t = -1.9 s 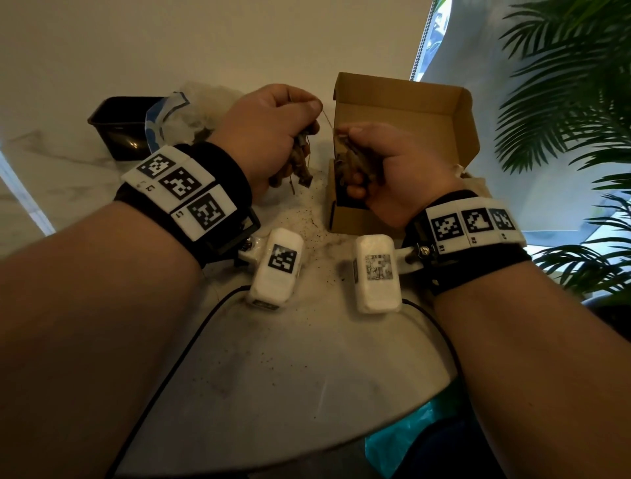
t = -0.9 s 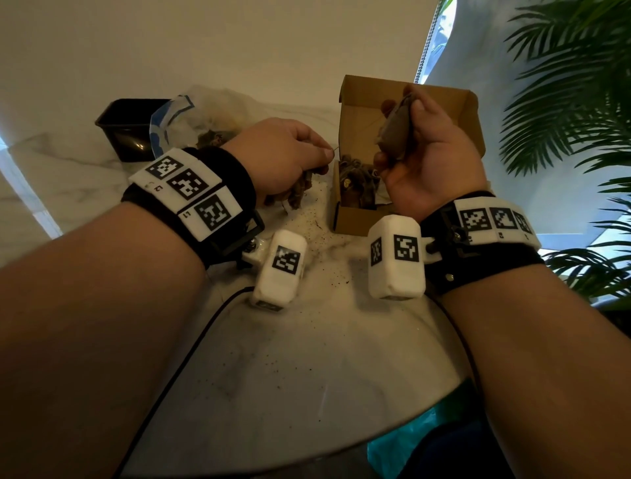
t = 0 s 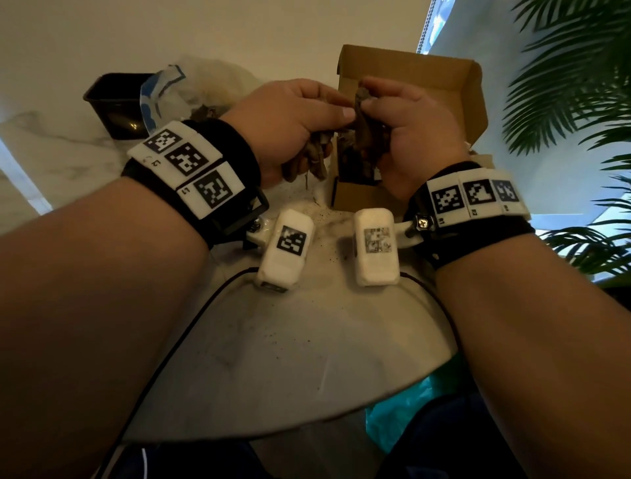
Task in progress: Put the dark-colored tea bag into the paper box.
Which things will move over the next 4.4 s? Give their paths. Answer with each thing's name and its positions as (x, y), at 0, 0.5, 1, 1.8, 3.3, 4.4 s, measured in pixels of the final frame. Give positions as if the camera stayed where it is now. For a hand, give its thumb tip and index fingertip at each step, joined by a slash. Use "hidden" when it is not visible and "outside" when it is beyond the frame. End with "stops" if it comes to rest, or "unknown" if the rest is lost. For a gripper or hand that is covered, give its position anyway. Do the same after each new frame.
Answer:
bunch of dark tea bags: (311, 158) (315, 160) (308, 191) (307, 191) (294, 110) (286, 105)
dark tea bag: (367, 128) (367, 123) (382, 161) (378, 158) hidden hidden
left hand: (348, 116)/(346, 113) (349, 110)/(343, 111) (344, 167)/(333, 170) (342, 167)/(335, 170) (265, 48)/(300, 79) (276, 56)/(283, 86)
right hand: (365, 109)/(360, 86) (355, 123)/(352, 93) (380, 160)/(370, 151) (374, 136)/(371, 157) (328, 89)/(323, 101) (318, 133)/(318, 114)

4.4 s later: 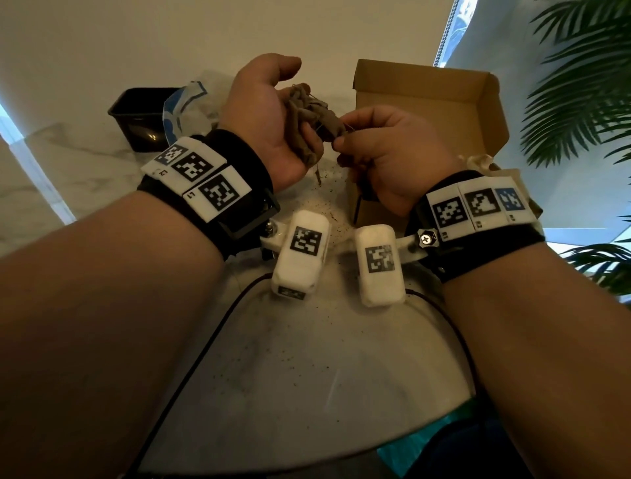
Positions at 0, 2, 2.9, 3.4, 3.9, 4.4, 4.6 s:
bunch of dark tea bags: (306, 120) (303, 112) (329, 162) (328, 145) (314, 145) (321, 159) (319, 159)
dark tea bag: (330, 125) hidden (406, 140) (402, 150) (378, 115) (398, 111) (392, 117)
left hand: (298, 73)/(303, 102) (305, 85)/(301, 80) (369, 133)/(360, 139) (347, 106)/(348, 113) (342, 105)/(344, 109) (352, 134)/(357, 130) (347, 135)/(352, 131)
right hand: (337, 148)/(338, 129) (359, 134)/(352, 150) (397, 84)/(381, 90) (396, 92)/(362, 89) (385, 102)/(381, 50) (403, 95)/(405, 67) (393, 93)/(391, 74)

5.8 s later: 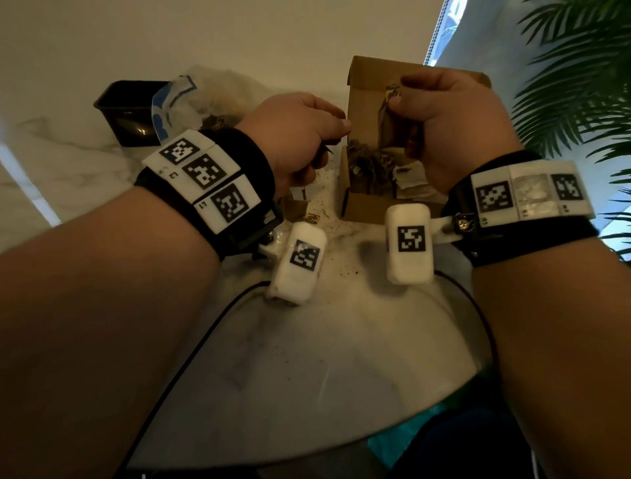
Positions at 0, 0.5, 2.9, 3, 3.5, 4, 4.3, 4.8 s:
bunch of dark tea bags: (319, 156) (316, 197) hidden hidden (296, 120) (275, 101) (300, 141) (312, 141)
dark tea bag: (391, 120) (391, 176) hidden hidden hidden hidden hidden hidden
dark tea bag: (294, 207) hidden hidden (294, 181) (329, 103) (380, 106) (379, 104) (379, 116)
left hand: (344, 127)/(342, 122) (351, 180)/(341, 187) (317, 200)/(308, 194) (326, 171)/(324, 176) (315, 89)/(326, 93) (290, 59)/(288, 70) (329, 113)/(333, 121) (332, 111)/(335, 116)
right hand: (391, 100)/(400, 78) (384, 170)/(379, 160) (329, 142)/(340, 158) (336, 128)/(342, 144) (354, 91)/(337, 95) (383, 120)/(371, 107) (381, 114)/(379, 90) (373, 124)/(379, 101)

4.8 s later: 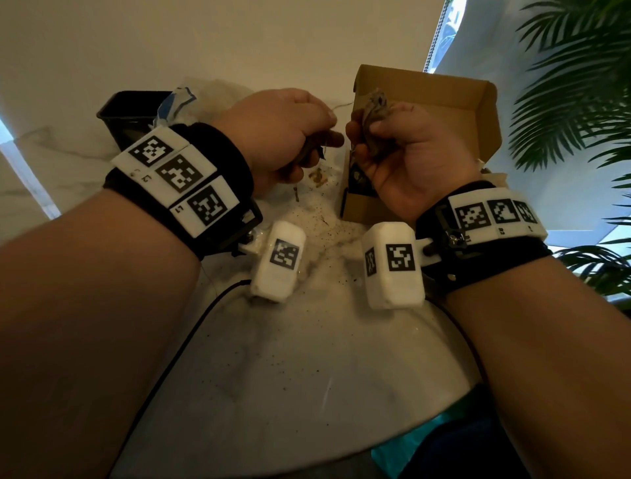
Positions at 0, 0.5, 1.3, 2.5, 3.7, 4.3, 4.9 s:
bunch of dark tea bags: (311, 148) (303, 142) (303, 162) (318, 183) (322, 202) (315, 136) (328, 139)
dark tea bag: (375, 123) (383, 134) (394, 121) (402, 145) (368, 165) hidden hidden
left hand: (329, 118)/(332, 124) (331, 103)/(333, 106) (335, 139)/(336, 142) (345, 164)/(339, 169) (352, 190)/(352, 200) (302, 75)/(345, 118) (322, 68)/(356, 118)
right hand: (371, 131)/(376, 109) (384, 110)/(358, 90) (404, 101)/(391, 79) (409, 127)/(417, 107) (369, 137)/(363, 159) (351, 130)/(343, 119) (346, 127)/(349, 132)

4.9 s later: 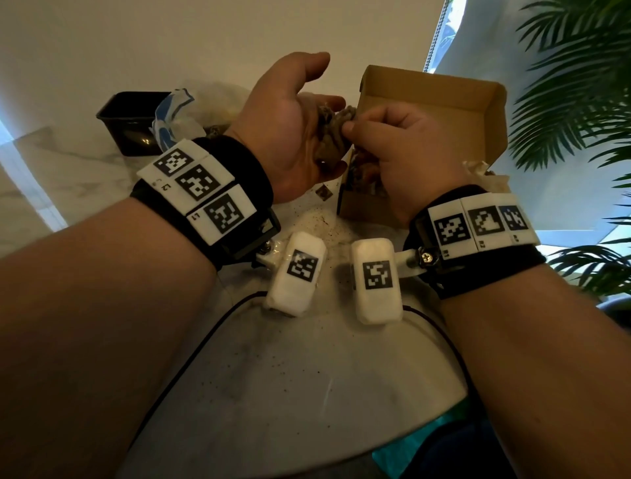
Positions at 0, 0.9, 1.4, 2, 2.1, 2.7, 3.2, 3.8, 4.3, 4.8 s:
bunch of dark tea bags: (328, 138) (313, 117) (319, 143) (311, 156) (303, 156) (316, 169) hidden hidden hidden (329, 172)
dark tea bag: (341, 128) (364, 172) (387, 161) (412, 138) (411, 138) (396, 144) (383, 152) (401, 120) (398, 120) (396, 129)
left hand: (322, 67)/(356, 117) (322, 84)/(333, 101) (330, 120)/(346, 120) (311, 127)/(335, 126) (305, 126)/(332, 114) (357, 127)/(364, 120) (329, 83)/(334, 87) (345, 132)/(345, 139) (335, 135)/(339, 135) (363, 157)/(368, 150)
right hand: (346, 126)/(349, 131) (353, 147)/(338, 145) (363, 121)/(357, 129) (407, 93)/(396, 97) (404, 93)/(393, 97) (387, 97)/(363, 99) (375, 122)/(338, 134) (414, 102)/(401, 80) (405, 97)/(402, 83) (395, 109)/(400, 94)

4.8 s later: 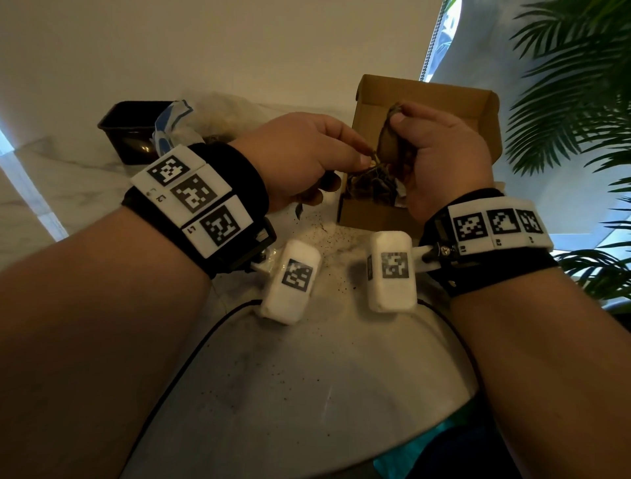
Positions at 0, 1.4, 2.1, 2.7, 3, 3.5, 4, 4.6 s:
bunch of dark tea bags: (327, 181) (310, 158) (309, 165) (302, 200) (310, 210) (313, 207) (317, 177) hidden
dark tea bag: (392, 138) (356, 159) (359, 159) (399, 159) (390, 187) hidden hidden hidden
left hand: (360, 166)/(365, 159) (344, 125)/(350, 126) (341, 140)/(345, 138) (341, 181)/(334, 184) (345, 195)/(345, 200) (345, 195)/(346, 202) (330, 104)/(348, 146) (320, 71)/(365, 115)
right hand: (392, 119)/(396, 105) (357, 140)/(350, 114) (359, 140)/(348, 118) (400, 137)/(398, 121) (383, 173)/(376, 163) (391, 167)/(390, 172) (392, 130)/(383, 128) (337, 153)/(342, 149)

